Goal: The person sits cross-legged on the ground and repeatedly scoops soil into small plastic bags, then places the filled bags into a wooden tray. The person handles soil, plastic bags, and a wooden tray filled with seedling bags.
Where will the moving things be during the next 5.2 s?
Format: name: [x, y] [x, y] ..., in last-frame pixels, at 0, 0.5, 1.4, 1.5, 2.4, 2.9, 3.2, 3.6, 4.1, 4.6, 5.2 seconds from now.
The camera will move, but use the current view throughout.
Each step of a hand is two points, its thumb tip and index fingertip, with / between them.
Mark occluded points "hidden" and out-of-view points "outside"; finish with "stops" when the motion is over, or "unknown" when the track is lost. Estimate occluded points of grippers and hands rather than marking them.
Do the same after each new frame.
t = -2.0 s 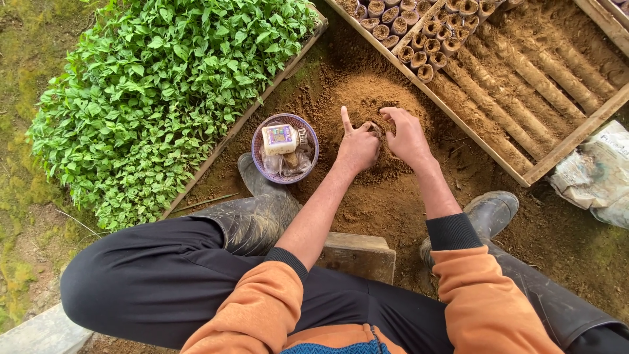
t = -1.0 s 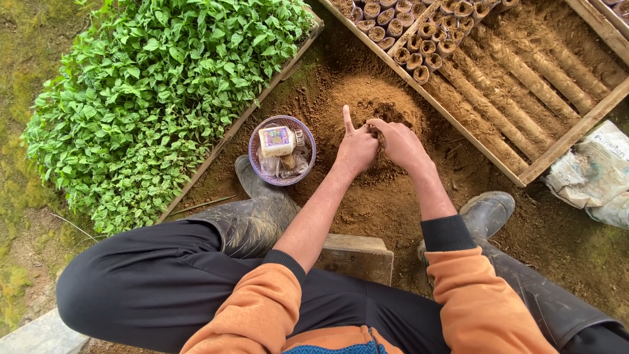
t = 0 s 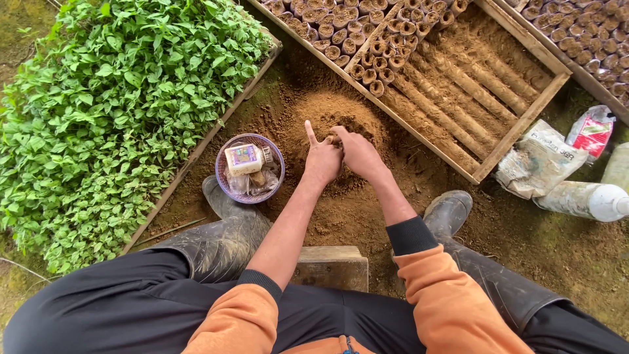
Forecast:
small plastic seedling bag with soil: [334, 142] [336, 142] [338, 144] [338, 142] [338, 139] [334, 143] [333, 140] [332, 143] [309, 146] [326, 144] [339, 145]
left hand: [338, 158]/[339, 151] [337, 160]/[336, 154] [337, 161]/[334, 155] [338, 160]/[335, 155] [326, 138]/[332, 136] [318, 125]/[340, 130] [319, 123]/[337, 132] [323, 123]/[337, 131] [302, 130]/[312, 136] [321, 128]/[329, 134] [334, 127]/[345, 137]
right hand: [348, 153]/[331, 132] [353, 153]/[354, 140] [348, 157]/[344, 137] [352, 150]/[348, 139] [344, 143]/[340, 131] [334, 145]/[331, 135] [351, 132]/[341, 123] [345, 144]/[329, 139] [343, 155]/[339, 150] [328, 140]/[327, 131] [352, 148]/[336, 139]

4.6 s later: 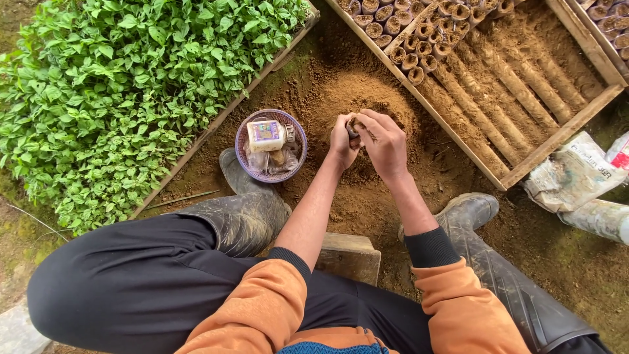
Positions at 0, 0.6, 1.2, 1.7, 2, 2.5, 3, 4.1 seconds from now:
small plastic seedling bag with soil: [354, 130] [368, 132] [363, 131] [350, 129] [344, 128] [364, 127] [361, 127] [358, 127]
left hand: [350, 112]/[357, 120] [364, 113]/[374, 124] [360, 115]/[367, 125] [346, 113]/[356, 119] [340, 110]/[348, 119] [360, 108]/[366, 117] [355, 111]/[364, 119] [355, 113]/[360, 121]
right hand: [358, 125]/[358, 116] [382, 137]/[367, 126] [377, 136]/[359, 125] [371, 127]/[373, 113] [368, 141]/[364, 137] [361, 131]/[369, 111] [354, 139]/[358, 120] [359, 140]/[363, 114]

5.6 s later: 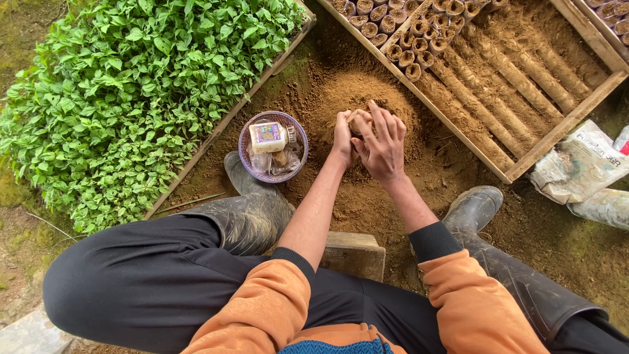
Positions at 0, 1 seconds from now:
small plastic seedling bag with soil: [358, 125] [374, 138]
left hand: [349, 108]/[368, 116] [349, 110]/[387, 116]
right hand: [353, 136]/[355, 114] [377, 147]/[378, 138]

